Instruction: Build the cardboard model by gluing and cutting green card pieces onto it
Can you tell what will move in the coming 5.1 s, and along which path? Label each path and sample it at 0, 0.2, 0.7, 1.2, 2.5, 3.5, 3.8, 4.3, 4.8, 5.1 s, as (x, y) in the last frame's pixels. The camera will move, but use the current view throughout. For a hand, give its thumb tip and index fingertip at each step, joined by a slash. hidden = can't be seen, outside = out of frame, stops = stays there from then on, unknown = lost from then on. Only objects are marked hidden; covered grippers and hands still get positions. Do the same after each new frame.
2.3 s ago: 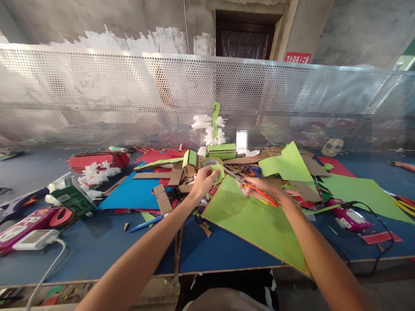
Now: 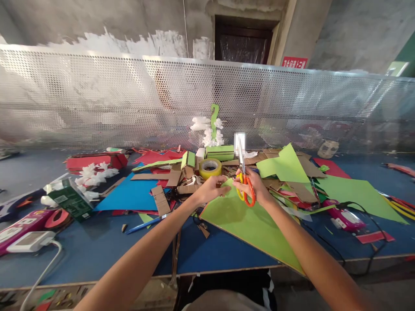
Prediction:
scissors with orange and yellow handles: (244, 180) (245, 181) (241, 184) (240, 186) (253, 186) hidden hidden (247, 192) (239, 204) (239, 204)
small green card hexagon: (228, 184) (229, 182) (219, 171) (217, 170) (215, 172) (214, 172) (213, 171) (212, 170) (218, 175) (222, 176)
left hand: (235, 190)/(226, 190) (235, 188)/(228, 189) (222, 169)/(217, 175) (219, 166)/(218, 174) (218, 172)/(216, 168) (218, 171)/(214, 168) (218, 171)/(214, 168) (217, 169)/(214, 168) (222, 172)/(216, 172) (220, 169)/(216, 173)
right hand: (232, 185)/(237, 175) (231, 183)/(238, 175) (236, 183)/(234, 188) (232, 184)/(234, 190) (246, 190)/(247, 190) unknown

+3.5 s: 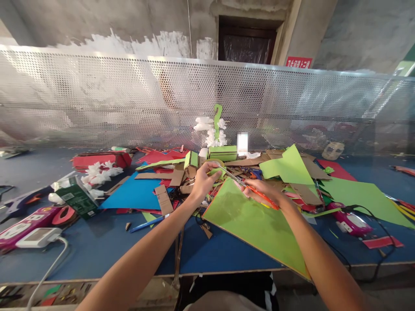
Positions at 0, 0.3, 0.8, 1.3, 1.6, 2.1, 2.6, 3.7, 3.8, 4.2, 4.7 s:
scissors with orange and yellow handles: hidden hidden (250, 193) (242, 205) stops
small green card hexagon: (217, 172) (216, 172) (215, 170) (221, 175) (224, 176) (229, 173) (228, 179) (231, 179) (231, 178) (236, 170) (231, 174)
green and brown cardboard prism model: (192, 160) (192, 160) (192, 160) (192, 160) (192, 160) (192, 160) (192, 160) (186, 155) (185, 154) (222, 168) (224, 169)
left hand: (222, 171)/(217, 168) (222, 172)/(217, 169) (220, 169)/(217, 168) (225, 173)/(219, 173) (223, 170)/(219, 173) (216, 173)/(216, 171) (230, 181)/(223, 182) unknown

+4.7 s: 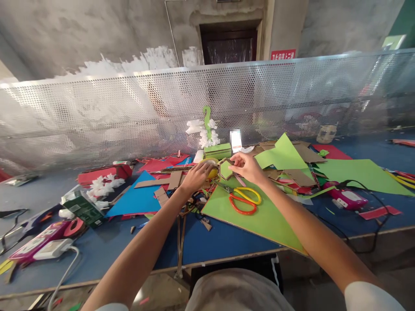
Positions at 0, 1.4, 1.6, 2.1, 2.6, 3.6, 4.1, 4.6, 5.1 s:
small green card hexagon: (226, 169) (224, 172) (224, 171) (225, 172) (236, 174) (228, 191) stops
green and brown cardboard prism model: (219, 166) (219, 166) (219, 165) (219, 165) (209, 159) (214, 165) (213, 165) (203, 152) (218, 162)
left hand: (206, 173)/(215, 167) (211, 178)/(220, 167) (212, 179)/(220, 167) (213, 175)/(215, 160) (198, 165)/(201, 162) (201, 168)/(203, 166) (200, 168)/(201, 166) (197, 166)/(196, 162) unknown
right hand: (229, 167)/(231, 162) (228, 170)/(229, 163) (228, 170)/(229, 163) (225, 170)/(229, 164) (237, 174)/(241, 170) (250, 169)/(254, 168) (248, 167)/(254, 168) (244, 164)/(245, 161) (228, 168)/(229, 168)

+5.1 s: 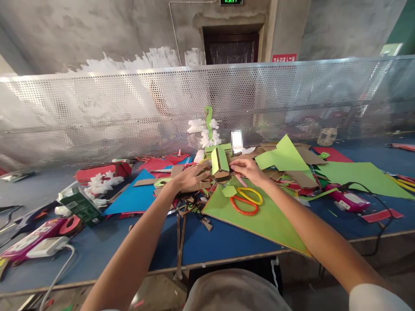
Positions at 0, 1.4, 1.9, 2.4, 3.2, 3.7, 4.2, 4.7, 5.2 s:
small green card hexagon: (230, 191) (230, 191) (230, 191) (230, 191) (230, 191) (230, 191) (230, 191) (230, 191) (219, 167)
green and brown cardboard prism model: (220, 162) (222, 171) (222, 171) (198, 143) (223, 165) stops
L-shaped green card sheet: (284, 156) (284, 156) (284, 156) (284, 156) (284, 156) (284, 156) (287, 155) (251, 139) (258, 142)
right hand: (230, 167)/(230, 167) (232, 164)/(232, 165) (232, 164)/(233, 165) (236, 159)/(237, 155) (234, 170)/(233, 163) (239, 173)/(235, 170) (267, 166)/(259, 163) (265, 147)/(253, 142) (267, 143)/(261, 135)

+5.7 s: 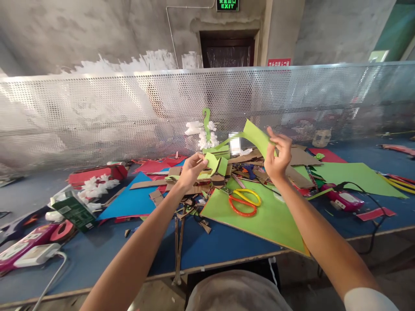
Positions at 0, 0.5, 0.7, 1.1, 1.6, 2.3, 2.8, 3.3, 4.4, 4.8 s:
scissors with orange and yellow handles: (240, 200) (240, 200) (240, 200) (240, 200) (240, 200) (240, 200) (240, 200) (240, 200) (277, 168) (282, 180)
small green card hexagon: (211, 162) (207, 162) (199, 159) (208, 167) hidden hidden hidden hidden hidden hidden
green and brown cardboard prism model: (221, 169) (221, 168) (221, 168) (220, 167) (220, 169) (220, 165) (196, 153) (192, 159) stops
L-shaped green card sheet: (257, 138) (216, 155) (209, 159) (208, 216) (196, 230) (197, 244) (206, 238) (203, 232) (217, 228) (230, 220)
left hand: (208, 160)/(204, 163) (215, 162)/(206, 166) (205, 159)/(198, 155) (207, 184)/(211, 174) (199, 192)/(191, 191) (202, 203)/(204, 199) (211, 192)/(212, 193) (212, 189)/(212, 191) (228, 185)/(224, 184) (229, 181)/(227, 180)
right hand: (271, 144)/(264, 133) (222, 179)/(212, 178) (230, 175)/(218, 165) (238, 157)/(231, 154) (227, 177)/(227, 171) (228, 169)/(232, 163) (198, 152)/(199, 152) (208, 168)/(209, 165) (261, 160)/(263, 155) (251, 165)/(249, 158)

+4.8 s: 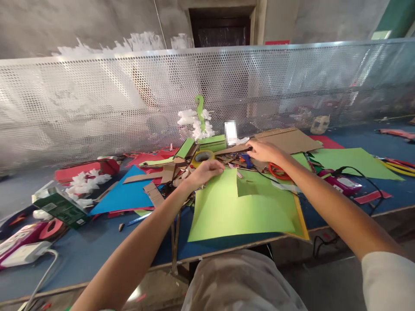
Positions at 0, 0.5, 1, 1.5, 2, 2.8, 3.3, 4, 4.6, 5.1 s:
L-shaped green card sheet: (227, 210) (236, 208) (236, 202) (231, 200) (235, 197) stops
pink pen: (238, 173) (234, 164) (234, 163) (232, 166) (233, 166) (234, 166) (235, 166) (235, 168) (234, 167) (232, 172)
left hand: (225, 171)/(223, 170) (227, 175)/(230, 173) (225, 177)/(227, 172) (220, 180)/(226, 175) (220, 179)/(225, 174) (221, 178)/(225, 176) (218, 176)/(225, 176) (229, 194)/(231, 188) (229, 193)/(231, 186) (229, 195)/(230, 184)
right hand: (248, 154)/(246, 148) (236, 161)/(232, 162) (232, 175)/(229, 171) (230, 175)/(227, 175) (230, 175)/(227, 174) (232, 175)/(228, 175) (232, 175)/(228, 175) (232, 178)/(229, 178) stops

